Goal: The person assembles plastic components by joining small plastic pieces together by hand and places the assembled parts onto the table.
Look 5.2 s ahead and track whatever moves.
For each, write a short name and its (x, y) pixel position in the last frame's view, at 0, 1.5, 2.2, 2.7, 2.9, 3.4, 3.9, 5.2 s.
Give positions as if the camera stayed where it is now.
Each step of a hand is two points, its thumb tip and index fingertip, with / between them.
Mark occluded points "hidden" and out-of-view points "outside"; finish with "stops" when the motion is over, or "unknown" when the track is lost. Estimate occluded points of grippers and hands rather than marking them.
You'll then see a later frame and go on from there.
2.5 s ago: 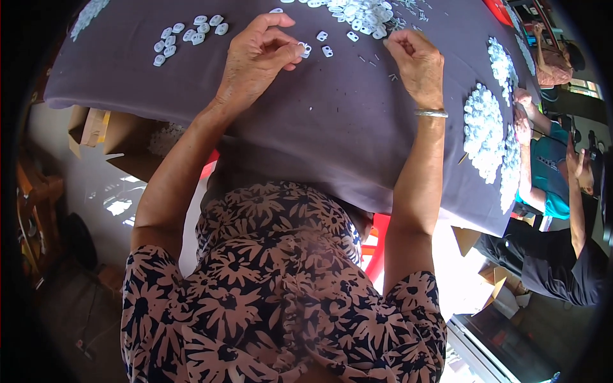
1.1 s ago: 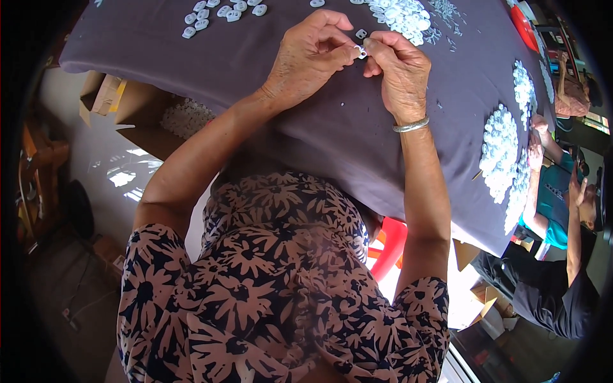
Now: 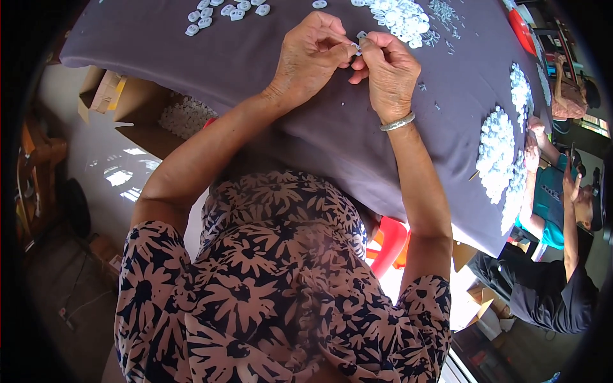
small white two-hole plastic insert: (356, 50) (309, 12) (314, 13) (322, 15) (321, 15) (323, 15) (338, 21) (333, 24)
white oval plastic shell: (319, 4) (319, 4) (346, 23) (362, 36) (350, 32) (357, 32) (363, 11) (358, 28)
thin metal pin: hidden (311, 5) (316, 5) (325, 8) (324, 8) (325, 7) (341, 13) hidden
left hand: (352, 47)/(344, 33) (300, 12)/(294, 0) (304, 13)/outside (314, 14)/(308, 1) (312, 15)/outside (314, 13)/outside (331, 21)/(323, 6) (328, 24)/(322, 11)
right hand: (363, 39)/(360, 38) (356, 18)/(355, 13) (338, 15)/(340, 11) (364, 17)/(367, 25) (366, 16)/(363, 16) (357, 39)/(355, 27) (367, 11)/(367, 8) (361, 24)/(365, 21)

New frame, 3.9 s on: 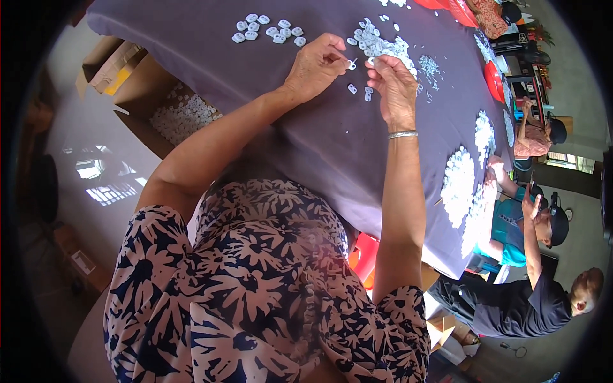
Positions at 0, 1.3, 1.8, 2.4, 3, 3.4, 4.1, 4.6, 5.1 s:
small white two-hole plastic insert: (351, 65) (347, 67) (346, 63) (351, 65) (349, 64) (346, 63) (344, 58) stops
white oval plastic shell: (372, 61) (363, 73) hidden hidden hidden hidden (365, 73) stops
thin metal pin: (355, 59) hidden hidden hidden hidden hidden (348, 53) stops
left hand: (346, 64)/(343, 50) (343, 66)/(341, 54) (341, 62)/(340, 49) (346, 63)/(346, 48) (346, 62)/(342, 47) (342, 59)/(342, 61) (343, 57)/(338, 56) (331, 54)/(328, 43) (337, 56)/(333, 45)
right hand: (375, 62)/(375, 59) (366, 70)/(369, 68) (345, 80)/(354, 84) (362, 56)/(359, 55) (356, 57)/(353, 57) (351, 57)/(348, 59) (401, 62)/(395, 61) (374, 74)/(376, 70) (363, 79)/(367, 74)

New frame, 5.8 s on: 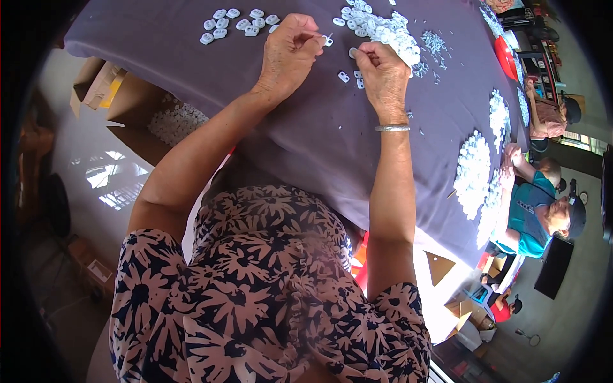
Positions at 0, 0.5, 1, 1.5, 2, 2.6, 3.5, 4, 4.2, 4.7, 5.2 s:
small white two-hole plastic insert: (328, 41) (330, 43) (332, 47) (342, 57) (342, 58) (339, 58) (346, 58) (341, 62) (339, 61) hidden hidden
white oval plastic shell: (353, 53) (354, 49) (357, 50) (356, 46) (351, 49) (341, 53) (349, 55) (342, 60) (339, 60) hidden hidden
thin metal pin: (330, 35) (334, 38) (335, 42) (347, 51) (346, 53) hidden hidden hidden hidden hidden hidden
left hand: (323, 40)/(316, 30) (324, 41)/(319, 30) (326, 44)/(321, 35) (339, 53)/(338, 40) (338, 56)/(337, 41) (334, 53)/(333, 39) (338, 56)/(342, 44) (339, 55)/(339, 44) (337, 52)/(344, 46) (330, 53)/(341, 45) (326, 54)/(328, 52)
right hand: (359, 52)/(363, 47) (358, 49)/(360, 47) (360, 51)/(365, 52) (363, 44)/(356, 48) (359, 47)/(353, 49) (349, 50)/(345, 54) (342, 65)/(350, 59) (331, 65)/(343, 54) (324, 66)/(340, 57) (318, 66)/(336, 70) (314, 65)/(331, 71)

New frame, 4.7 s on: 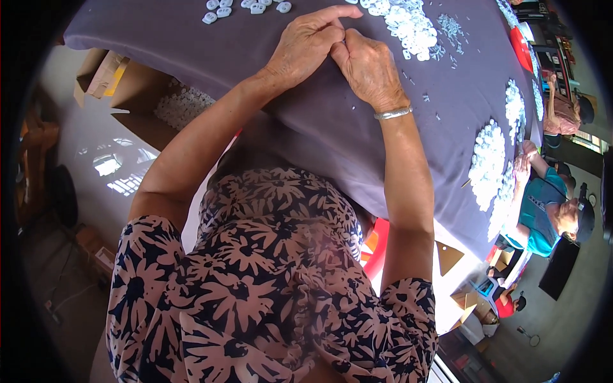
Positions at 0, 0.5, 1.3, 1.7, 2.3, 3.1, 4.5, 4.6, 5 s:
small white two-hole plastic insert: (356, 54) (356, 54) (356, 54) (357, 50) (358, 45) (359, 42) (367, 51) stops
left hand: (343, 30)/(354, 22) (338, 31)/(340, 29) outside (337, 7)/(332, 30) (355, 48)/(359, 23) (349, 40)/(358, 21) (359, 49)/(364, 27) stops
right hand: (330, 44)/(349, 48) (325, 42)/(343, 49) (382, 43)/(384, 38) (350, 58)/(355, 50) (357, 37)/(354, 35) (361, 42)/(355, 41) (375, 39)/(370, 34) stops

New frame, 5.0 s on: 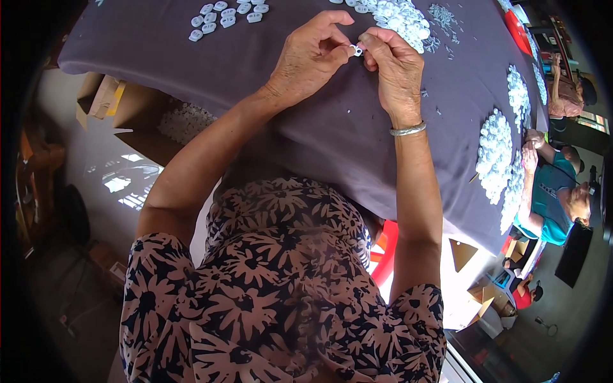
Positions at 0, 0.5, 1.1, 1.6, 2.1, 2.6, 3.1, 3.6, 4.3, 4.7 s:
small white two-hole plastic insert: (356, 51) (357, 51) (351, 50) (350, 49) (345, 46) (340, 46) (330, 45) (325, 45) (352, 55) (356, 58)
white oval plastic shell: hidden hidden hidden hidden hidden hidden hidden hidden (393, 46) (379, 47)
thin metal pin: (359, 44) hidden hidden (354, 42) (349, 40) (345, 38) (338, 38) (333, 37) (358, 49) (358, 48)
left hand: (351, 50)/(351, 25) (352, 48)/(351, 47) (346, 47)/(347, 46) (346, 48)/(339, 26) (343, 45)/(339, 34) (338, 46)/(335, 28) (329, 45)/(328, 23) (325, 44)/(324, 23) (351, 54)/(349, 35) (353, 56)/(351, 36)
right hand: (365, 38)/(361, 32) (359, 42)/(356, 39) (355, 45)/(351, 41) (418, 38)/(406, 41) (468, 51)/(440, 59) (404, 47)/(411, 48) (393, 49)/(392, 44) (388, 43)/(390, 42) (404, 44)/(397, 44) (388, 44)/(383, 41)

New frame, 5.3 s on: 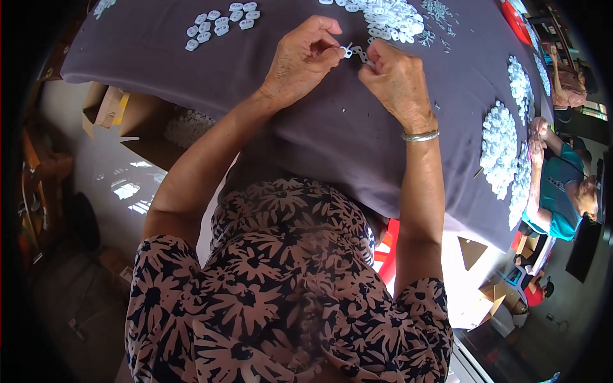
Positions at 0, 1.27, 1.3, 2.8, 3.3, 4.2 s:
white oval plastic shell: hidden (365, 44) (364, 44) (358, 49) (349, 48) (350, 52)
right hand: (373, 61)/(378, 61) (368, 43)/(365, 38) (368, 43)/(364, 38) (362, 46)/(358, 40) (350, 52)/(347, 44) (339, 62)/(348, 42)

